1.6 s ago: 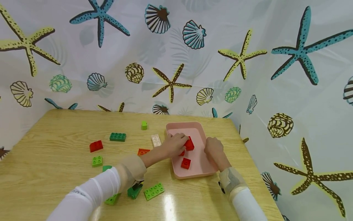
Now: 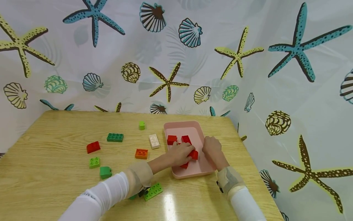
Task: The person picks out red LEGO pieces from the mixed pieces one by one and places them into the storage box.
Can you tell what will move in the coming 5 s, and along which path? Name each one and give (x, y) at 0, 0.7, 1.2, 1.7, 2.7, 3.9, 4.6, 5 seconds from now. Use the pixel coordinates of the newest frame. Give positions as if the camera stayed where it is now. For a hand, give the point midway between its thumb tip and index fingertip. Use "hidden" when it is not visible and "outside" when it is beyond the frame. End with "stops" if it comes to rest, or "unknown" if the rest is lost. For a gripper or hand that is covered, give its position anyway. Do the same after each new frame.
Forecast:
left hand: (194, 152) (195, 155) (195, 157) (196, 155) (188, 149) (175, 143) (167, 138) (161, 136)

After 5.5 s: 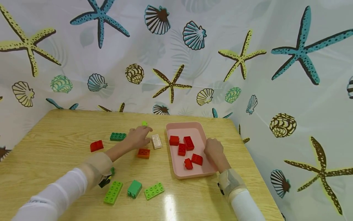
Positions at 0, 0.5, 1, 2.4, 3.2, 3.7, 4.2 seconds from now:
left hand: (154, 133) (146, 132) (139, 132) (119, 135) (110, 138) (106, 142) (105, 144)

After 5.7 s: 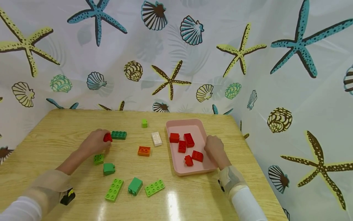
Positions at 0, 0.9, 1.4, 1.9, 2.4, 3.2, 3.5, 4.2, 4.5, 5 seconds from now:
red curved LEGO brick: (108, 138) (125, 136) (132, 137) (141, 137) (151, 136) (176, 139) (183, 141) (194, 144) (198, 145) (200, 145)
left hand: (114, 137) (131, 135) (137, 136) (146, 136) (156, 136) (179, 138) (186, 140) (196, 143) (199, 144) (201, 146)

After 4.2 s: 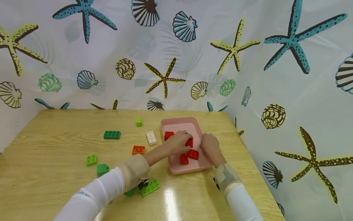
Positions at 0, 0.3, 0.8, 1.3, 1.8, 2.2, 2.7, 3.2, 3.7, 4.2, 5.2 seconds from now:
red curved LEGO brick: (189, 142) (193, 144) (195, 144) (196, 144) (197, 144) (198, 145) (198, 145) hidden hidden hidden hidden
left hand: (191, 142) (194, 143) (196, 144) stops

